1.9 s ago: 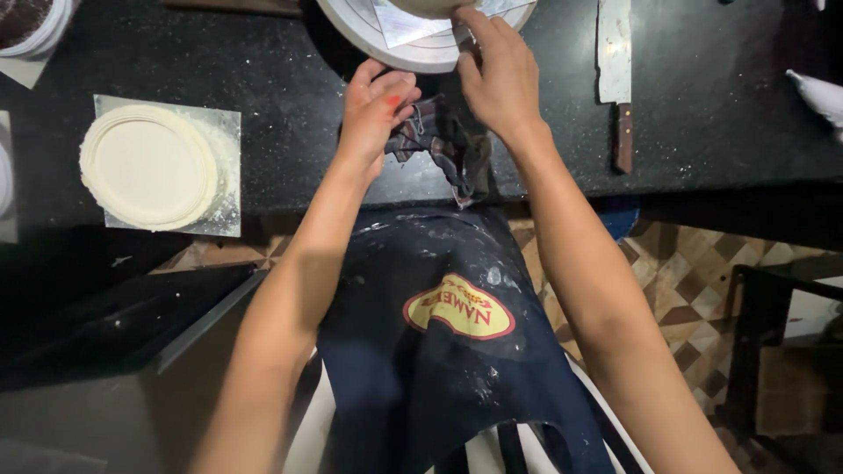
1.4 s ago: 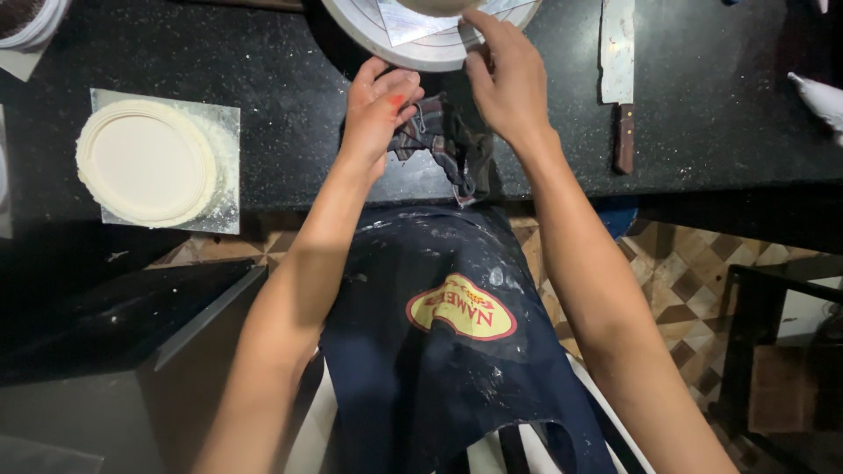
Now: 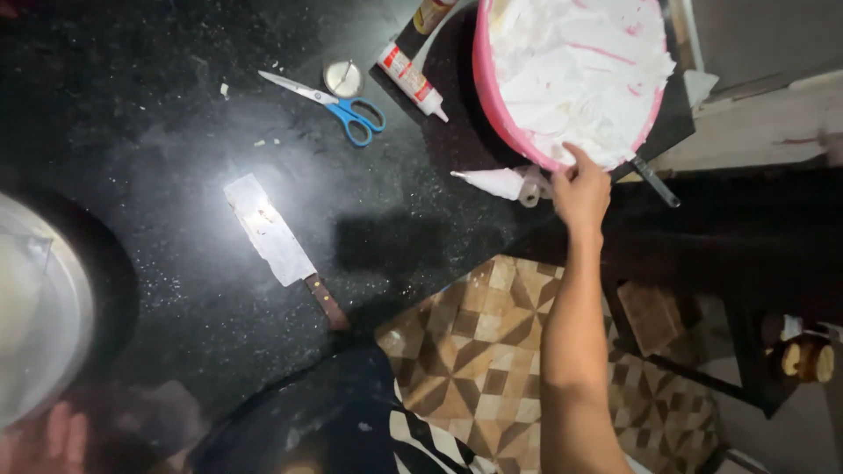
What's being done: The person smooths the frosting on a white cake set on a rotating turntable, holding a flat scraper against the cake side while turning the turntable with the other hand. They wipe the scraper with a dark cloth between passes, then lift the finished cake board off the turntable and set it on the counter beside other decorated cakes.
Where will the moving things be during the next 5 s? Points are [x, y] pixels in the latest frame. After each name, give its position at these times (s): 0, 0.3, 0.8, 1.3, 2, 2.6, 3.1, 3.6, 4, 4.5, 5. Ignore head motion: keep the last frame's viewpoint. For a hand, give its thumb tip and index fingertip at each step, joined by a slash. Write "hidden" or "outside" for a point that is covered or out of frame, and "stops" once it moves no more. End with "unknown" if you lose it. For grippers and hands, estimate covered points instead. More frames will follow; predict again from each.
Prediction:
round grey cake turntable: [33, 309] [33, 309] outside outside outside outside outside outside outside outside outside
white frosted cake on silver board: [13, 303] [13, 303] outside outside outside outside outside outside outside outside outside
left hand: outside/[5, 413] [26, 456]/[47, 436] outside outside outside outside outside/[38, 472] outside outside outside outside
right hand: [562, 172]/[569, 143] [477, 186]/[478, 158] [98, 322]/[69, 296] [13, 402]/outside outside outside outside [28, 390]/outside outside outside outside

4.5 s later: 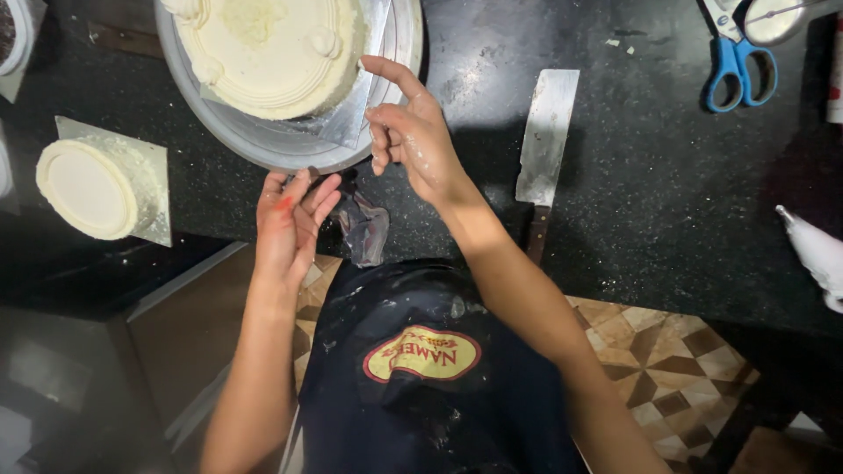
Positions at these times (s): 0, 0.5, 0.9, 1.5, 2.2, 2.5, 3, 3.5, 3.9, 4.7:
dark striped cloth: [364, 225] [364, 225] [364, 225] [364, 225] [364, 225] [364, 225] [364, 225] [345, 227] [466, 299] [508, 257]
round grey cake turntable: [290, 63] [287, 68] [284, 69] [278, 71] [280, 76] [255, 55] [175, 39] [129, 65] stops
white frosted cake on silver board: [267, 45] [266, 50] [265, 53] [257, 58] [259, 63] [226, 34] [129, 25] [75, 62] stops
left hand: [301, 174]/[299, 163] [305, 175]/[300, 163] [310, 176]/[306, 162] [311, 177]/[309, 164] [311, 177]/[311, 167] [291, 170]/[295, 162] [248, 152]/[245, 123] [294, 215]/[285, 191] [349, 288]/[353, 277] [461, 280]/[464, 213]
right hand: [373, 109]/[362, 62] [363, 121]/[360, 58] [344, 130]/[361, 53] [341, 128]/[361, 47] [348, 142]/[362, 67] [397, 260]/[386, 230] [466, 188]/[474, 158] [368, 236]/[377, 235] [546, 299]/[561, 294] [545, 281]/[523, 249]

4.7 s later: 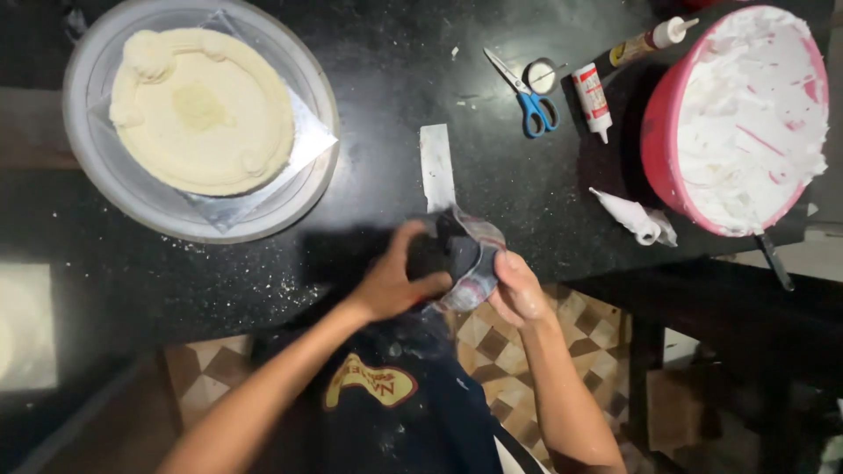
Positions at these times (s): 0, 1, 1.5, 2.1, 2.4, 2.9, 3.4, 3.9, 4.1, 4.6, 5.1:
dark striped cloth: [458, 257] [446, 276] [337, 164] [336, 194] [323, 201] [275, 260] [297, 225] [342, 232] [335, 205] [326, 205] [427, 162]
round grey cake turntable: [200, 118] [200, 118] [132, 178] [161, 171] [170, 159] [201, 154] [207, 151] [234, 32] stops
white frosted cake on silver board: [202, 112] [202, 112] [126, 165] [162, 152] [176, 138] [212, 128] [213, 123] [205, 120] [192, 130] [167, 109] [318, 72]
wide-bladed knife with wooden handle: [437, 178] [437, 178] [437, 178] [437, 178] [437, 178] [437, 178] [437, 178] [437, 178] [437, 178] [437, 178] [479, 179]
left hand: [441, 277]/[423, 227] [398, 254]/[397, 250] [165, 238]/[157, 230] [173, 228]/[161, 219] [188, 225]/[172, 216] [247, 248]/[249, 229] [211, 248]/[221, 226] [128, 267]/[118, 228] [148, 242]/[113, 204] [132, 209]/[134, 186] [320, 178]/[282, 123]
right hand: [497, 258]/[469, 246] [476, 269]/[449, 221] [348, 197]/[343, 162] [353, 214]/[346, 187] [334, 232]/[332, 210] [295, 289]/[279, 261] [306, 247]/[296, 208] [332, 210]/[329, 166] [329, 182]/[315, 134] [320, 188]/[310, 141] [475, 217]/[476, 216]

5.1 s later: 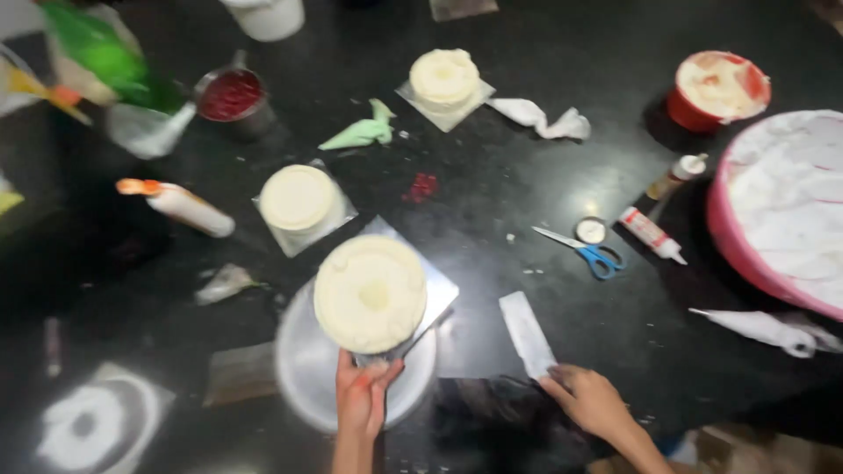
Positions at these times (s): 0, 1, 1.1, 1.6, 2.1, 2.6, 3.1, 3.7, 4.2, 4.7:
round grey cake turntable: [356, 355] [356, 355] [356, 355] [356, 355] [356, 355] [356, 355] [356, 355] [330, 268] [335, 263] [334, 273]
white frosted cake on silver board: [371, 294] [456, 201] [456, 201] [456, 201] [456, 201] [456, 201] [456, 201] [456, 201] [456, 201] hidden
white frosted cake on crumb-covered silver board: [444, 82] [444, 82] [444, 82] [443, 85] [449, 83] [325, 255] [325, 286] [322, 263] [326, 252] [326, 261]
wide-bladed knife with wooden handle: [533, 346] hidden hidden hidden [485, 267] [484, 312] [608, 392] [401, 294] [389, 272] [388, 273]
right hand: [537, 387]/[542, 383] [491, 75]/[481, 89] [485, 76]/[479, 94] [491, 78]/[479, 104] [571, 137]/[574, 126] [496, 383]/[504, 334] [609, 426]/[619, 404] [408, 340]/[398, 339] [402, 315]/[398, 297] [402, 310]/[402, 290]

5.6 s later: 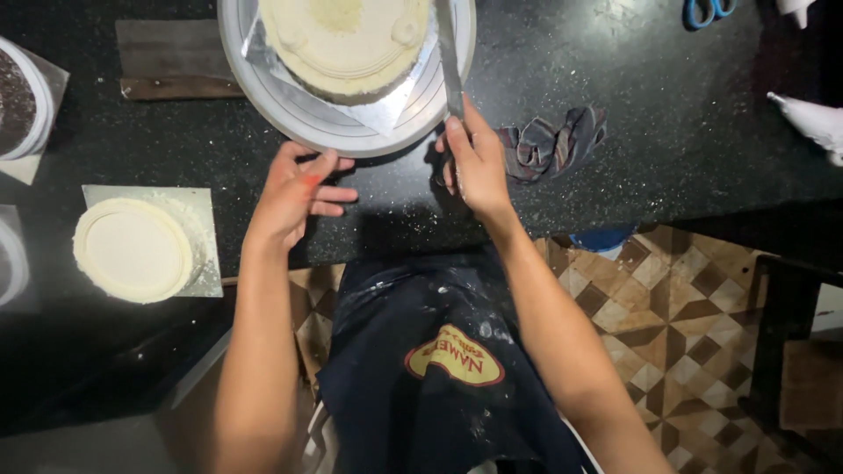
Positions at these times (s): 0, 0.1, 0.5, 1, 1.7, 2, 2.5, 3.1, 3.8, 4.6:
round grey cake turntable: [346, 55] [346, 54] [344, 55] [345, 58] [347, 63] [348, 59] [349, 60] [335, 61] [334, 63] [336, 22]
white frosted cake on crumb-covered silver board: [344, 34] [342, 33] [339, 36] [335, 40] [337, 46] [337, 43] [341, 46] [335, 44] [340, 47] [336, 0]
wide-bladed knife with wooden handle: [449, 66] [440, 67] [442, 70] [443, 69] [444, 73] [438, 72] [440, 72] [457, 78] [453, 75] [451, 39]
left hand: [320, 143]/[313, 141] [325, 147]/[317, 146] [326, 145]/[318, 144] [318, 143]/[309, 139] [317, 145]/[312, 141] [320, 146]/[313, 140] [320, 140]/[321, 139] [288, 123]/[277, 106] [301, 126]/[299, 127] [307, 121]/[300, 114]
right hand: [448, 121]/[445, 87] [449, 119]/[448, 86] [442, 122]/[444, 84] [443, 121]/[445, 83] [444, 121]/[444, 80] [446, 118]/[448, 80] [446, 116]/[448, 75] [467, 132]/[478, 82] [468, 122]/[478, 72] [465, 114]/[477, 66]

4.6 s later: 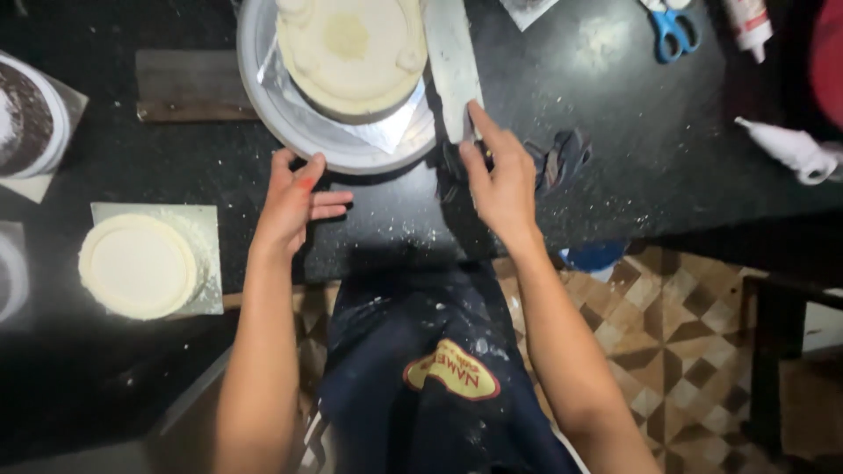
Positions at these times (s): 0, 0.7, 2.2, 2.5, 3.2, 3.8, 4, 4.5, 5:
dark striped cloth: [553, 161] [553, 161] [553, 161] [553, 161] [553, 161] [545, 214] [561, 251] [587, 278] [597, 268]
round grey cake turntable: [349, 68] [349, 59] [351, 63] [351, 64] [365, 70] [374, 86] stops
white frosted cake on crumb-covered silver board: [350, 50] [353, 31] [351, 40] [350, 40] [363, 49] [369, 79] stops
wide-bladed knife with wooden handle: [456, 82] [458, 80] [447, 80] [450, 79] [548, 145] [660, 218] stops
left hand: [319, 155]/[311, 149] [317, 151]/[312, 149] [323, 149]/[317, 150] [318, 146]/[304, 142] [315, 158]/[331, 158] [502, 232]/[501, 224] [527, 243]/[529, 237] [555, 265]/[559, 255] [606, 191]/[616, 167]
right hand: [466, 147]/[476, 104] [469, 151]/[480, 107] [470, 149]/[477, 107] [471, 150]/[479, 108] [547, 199]/[564, 167] [561, 223]/[575, 193] [552, 266]/[545, 206] [554, 301]/[548, 254] [575, 325]/[562, 282]

